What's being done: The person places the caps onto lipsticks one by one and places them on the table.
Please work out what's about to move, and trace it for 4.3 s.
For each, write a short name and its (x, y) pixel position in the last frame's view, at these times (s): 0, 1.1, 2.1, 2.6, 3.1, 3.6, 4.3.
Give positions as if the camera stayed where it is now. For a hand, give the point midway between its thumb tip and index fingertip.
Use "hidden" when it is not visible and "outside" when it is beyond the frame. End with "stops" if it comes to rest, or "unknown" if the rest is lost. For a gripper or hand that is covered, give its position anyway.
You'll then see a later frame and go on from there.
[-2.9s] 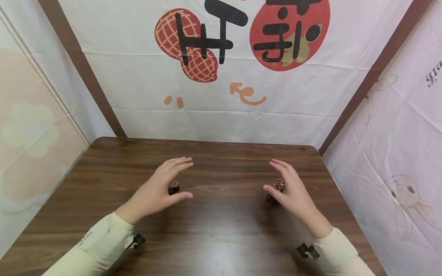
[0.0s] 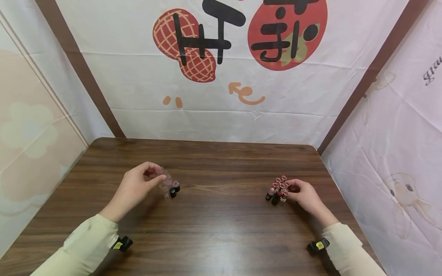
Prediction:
rose-gold lipstick: (286, 187) (293, 163) (232, 170) (221, 168) (220, 166) (219, 166) (216, 164)
clear pink lipstick cap: (160, 172) (182, 162) (208, 149) (218, 152) (219, 156) (219, 156) (215, 158)
left hand: (155, 174) (177, 165) (202, 154) (210, 155) (212, 159) (211, 159) (207, 162)
right hand: (275, 189) (280, 169) (221, 175) (210, 174) (208, 169) (206, 169) (202, 172)

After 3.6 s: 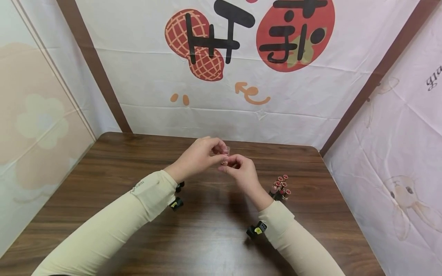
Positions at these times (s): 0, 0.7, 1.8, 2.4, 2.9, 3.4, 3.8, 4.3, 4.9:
rose-gold lipstick: (225, 163) (222, 161) (216, 161) stops
clear pink lipstick cap: (227, 153) (223, 155) (217, 155) stops
left hand: (218, 156) (214, 158) (177, 175) (166, 180) (165, 179) (172, 170) (178, 171) (165, 164) (158, 166)
right hand: (212, 165) (208, 168) (203, 165) (203, 167) (210, 161) (231, 159) (242, 160) (253, 155) (269, 160)

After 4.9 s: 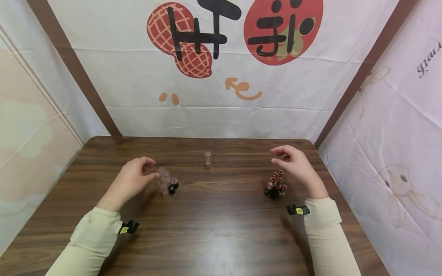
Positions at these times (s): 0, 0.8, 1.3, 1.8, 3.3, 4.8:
rose-gold lipstick: (280, 174) (280, 174) (281, 174) (281, 175) (290, 150) (213, 189)
clear pink lipstick cap: (158, 178) (158, 178) (158, 178) (158, 175) (170, 164) (197, 174)
left hand: (148, 169) (150, 172) (150, 175) (152, 178) (166, 165) (190, 176)
right hand: (263, 157) (270, 175) (270, 176) (269, 177) (278, 156) (202, 194)

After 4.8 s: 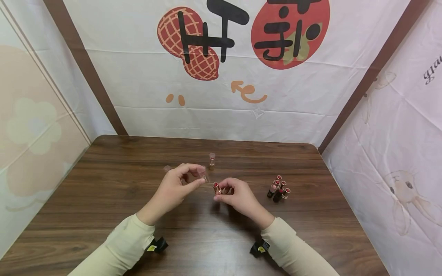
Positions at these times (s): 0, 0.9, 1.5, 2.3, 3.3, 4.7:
rose-gold lipstick: (218, 189) (213, 196) (213, 192) (215, 191) (224, 157) (223, 161)
clear pink lipstick cap: (203, 174) (212, 183) (212, 185) (214, 187) (225, 152) (223, 157)
left hand: (196, 176) (204, 184) (206, 188) (207, 191) (191, 179) (169, 164)
right hand: (207, 194) (201, 199) (202, 195) (204, 194) (212, 161) (217, 161)

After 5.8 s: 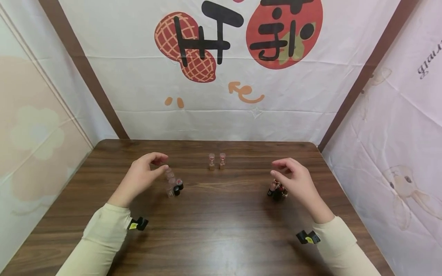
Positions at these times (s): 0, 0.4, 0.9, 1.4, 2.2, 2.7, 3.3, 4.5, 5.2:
rose-gold lipstick: (285, 193) (285, 193) (285, 193) (285, 193) (285, 192) (285, 192) (295, 182) (242, 157) (228, 166)
clear pink lipstick cap: (168, 171) (168, 171) (168, 171) (167, 171) (163, 163) (167, 162) (168, 160) (176, 161) (180, 163)
left hand: (159, 162) (155, 163) (157, 169) (162, 172) (158, 164) (161, 163) (163, 162) (172, 163) (176, 165)
right hand: (263, 168) (276, 176) (281, 185) (279, 191) (274, 195) (273, 196) (284, 187) (231, 165) (219, 172)

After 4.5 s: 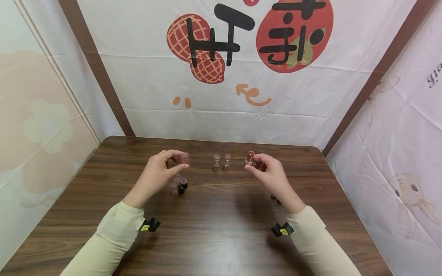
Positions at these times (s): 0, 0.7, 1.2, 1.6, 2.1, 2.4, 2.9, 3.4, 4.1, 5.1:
rose-gold lipstick: (249, 158) (235, 167) (229, 172) (227, 174) (228, 175) (229, 174) (233, 170) (234, 170) (234, 169) (237, 167)
clear pink lipstick cap: (185, 159) (189, 162) (196, 164) (211, 161) (226, 158) (230, 161) (233, 163) (234, 164) (235, 163) (239, 161)
left hand: (180, 162) (183, 164) (191, 167) (206, 164) (220, 161) (223, 163) (227, 167) (227, 168) (212, 174) (189, 169)
right hand: (238, 166) (225, 173) (219, 177) (217, 179) (217, 180) (218, 178) (221, 175) (223, 175) (222, 175) (226, 171)

